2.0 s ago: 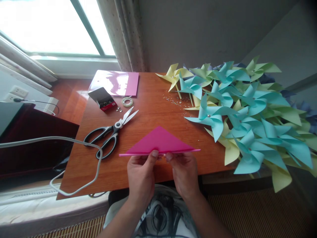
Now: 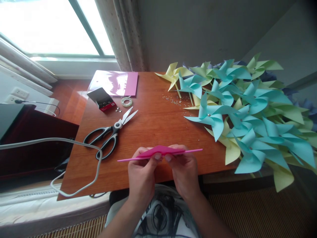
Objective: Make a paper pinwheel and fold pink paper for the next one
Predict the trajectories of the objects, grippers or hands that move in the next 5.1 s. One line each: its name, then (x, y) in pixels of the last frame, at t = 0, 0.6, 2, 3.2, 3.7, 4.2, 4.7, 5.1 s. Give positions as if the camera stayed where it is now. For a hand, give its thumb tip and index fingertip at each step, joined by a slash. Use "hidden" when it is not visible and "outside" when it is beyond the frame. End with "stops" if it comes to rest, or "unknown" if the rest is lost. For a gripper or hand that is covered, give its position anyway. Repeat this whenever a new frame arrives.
pink paper: (161, 152) (162, 152) (161, 158) (155, 166) (155, 163) (165, 161) (164, 161) (158, 157)
left hand: (160, 151)/(156, 156) (163, 156)/(156, 157) (165, 161)/(160, 160) (167, 165)/(167, 163) (164, 164)/(164, 163) (165, 162)/(164, 162) (167, 163)/(168, 164) (154, 157)/(155, 158)
right hand: (165, 155)/(170, 151) (168, 153)/(170, 153) (169, 156)/(172, 162) (171, 153)/(171, 165) (170, 157)/(170, 167) (168, 162)/(169, 168) (173, 161)/(174, 169) (167, 162)/(163, 159)

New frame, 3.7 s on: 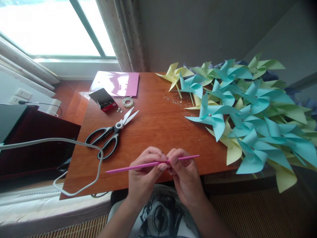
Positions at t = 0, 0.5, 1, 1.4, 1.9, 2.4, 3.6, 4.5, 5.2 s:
pink paper: (157, 163) (166, 161) (165, 161) (159, 157) (157, 157) (157, 154) (159, 149) (163, 144) (164, 151)
left hand: (165, 164)/(165, 163) (166, 162)/(165, 162) (168, 162)/(169, 164) (155, 157)/(156, 158) (161, 160)/(162, 147) (162, 159)/(161, 154) (164, 154)/(160, 152) (168, 153)/(164, 151) (162, 156)/(168, 156)
right hand: (171, 157)/(171, 167) (169, 162)/(170, 168) (174, 161)/(175, 169) (168, 162)/(164, 159) (163, 166)/(164, 167) (164, 167)/(162, 169) (171, 153)/(165, 156) (166, 143)/(159, 144) (166, 159)/(169, 163)

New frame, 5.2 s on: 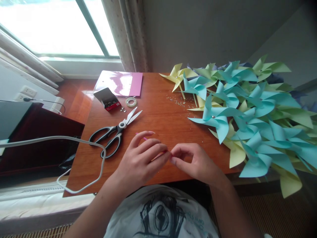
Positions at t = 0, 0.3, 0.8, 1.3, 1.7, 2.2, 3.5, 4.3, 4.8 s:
pink paper: (167, 152) (169, 153) (168, 145) (160, 141) (152, 131) (156, 131) (140, 130) (152, 134) (164, 137)
small roll of tape: (131, 102) (131, 102) (131, 102) (131, 102) (131, 102) (131, 102) (129, 101) (166, 133) (172, 140)
left hand: (165, 156)/(172, 157) (165, 155)/(170, 155) (156, 150)/(163, 146) (161, 145)/(164, 143) (154, 134)/(156, 137) (158, 135)/(160, 139) (140, 132)/(146, 138) (153, 136)/(153, 135) (167, 141)/(165, 139)
right hand: (169, 160)/(172, 164) (169, 157)/(168, 162) (171, 150)/(169, 155) (162, 149)/(158, 151) (163, 134)/(158, 134) (158, 130)/(154, 133) (129, 104)/(129, 105) (165, 137)/(166, 129) (170, 142)/(171, 139)

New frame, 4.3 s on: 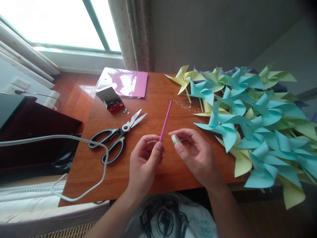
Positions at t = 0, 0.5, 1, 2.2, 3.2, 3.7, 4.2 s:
pink paper: (160, 141) (173, 145) (175, 144) (177, 144) (174, 145) (174, 146) (177, 150)
small roll of tape: (176, 140) (182, 148) (181, 148) (182, 150) (183, 152) (182, 152) (185, 153)
left hand: (162, 143)/(161, 141) (177, 149)/(174, 147) (178, 151)/(175, 148) (174, 154)/(179, 144) (175, 152)/(175, 143) (175, 151)/(176, 143) (178, 153)/(179, 147)
right hand: (175, 145)/(176, 136) (181, 151)/(181, 148) (177, 150)/(180, 148) (176, 153)/(180, 150) (180, 157)/(176, 144) (184, 158)/(180, 161) (190, 156)/(184, 162)

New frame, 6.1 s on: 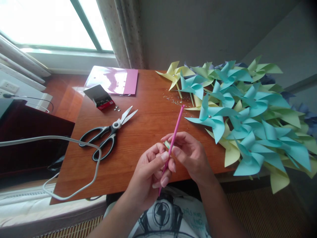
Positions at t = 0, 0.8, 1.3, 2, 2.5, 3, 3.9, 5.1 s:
pink paper: (170, 150) (174, 154) (176, 154) (173, 155) (170, 153) (168, 154) (164, 152) (170, 154)
small roll of tape: (168, 145) (171, 152) (169, 149) (170, 149) hidden hidden (170, 154) (175, 155)
left hand: (170, 153)/(164, 158) (174, 159)/(172, 168) (176, 156)/(175, 156) (173, 160)/(171, 157) (171, 155)/(169, 154) (173, 155)/(168, 154) (167, 152)/(163, 153) (173, 155)/(164, 153)
right hand: (171, 148)/(168, 142) (173, 153)/(165, 151) (175, 152)/(170, 154) (175, 150)/(171, 154) (174, 148)/(169, 151) (173, 149)/(167, 151) (171, 156)/(169, 150) (176, 155)/(170, 153)

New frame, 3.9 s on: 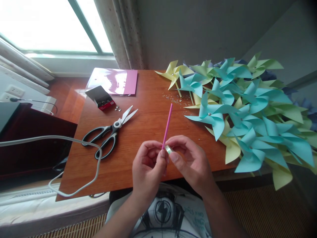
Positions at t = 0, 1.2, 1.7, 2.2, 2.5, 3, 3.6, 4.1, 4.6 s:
pink paper: (163, 149) (169, 151) (172, 150) (171, 149) (169, 148) (167, 148) (169, 149) (171, 149) (173, 149)
small roll of tape: (169, 151) (174, 152) (174, 151) (174, 150) (174, 150) (173, 152) (175, 151) stops
left hand: (166, 149)/(162, 150) (172, 151)/(163, 150) (173, 153)/(164, 152) (172, 159)/(171, 153) (170, 158)/(171, 151) (168, 156)/(168, 148) (169, 155)/(171, 148) (173, 152)/(173, 149) (173, 154)/(173, 150)
right hand: (170, 153)/(167, 147) (174, 151)/(169, 150) (172, 150)/(169, 150) (172, 147)/(170, 148) (175, 149)/(171, 146) (176, 155)/(177, 161) (176, 153)/(177, 165) (178, 151)/(176, 162) (177, 151)/(177, 149)

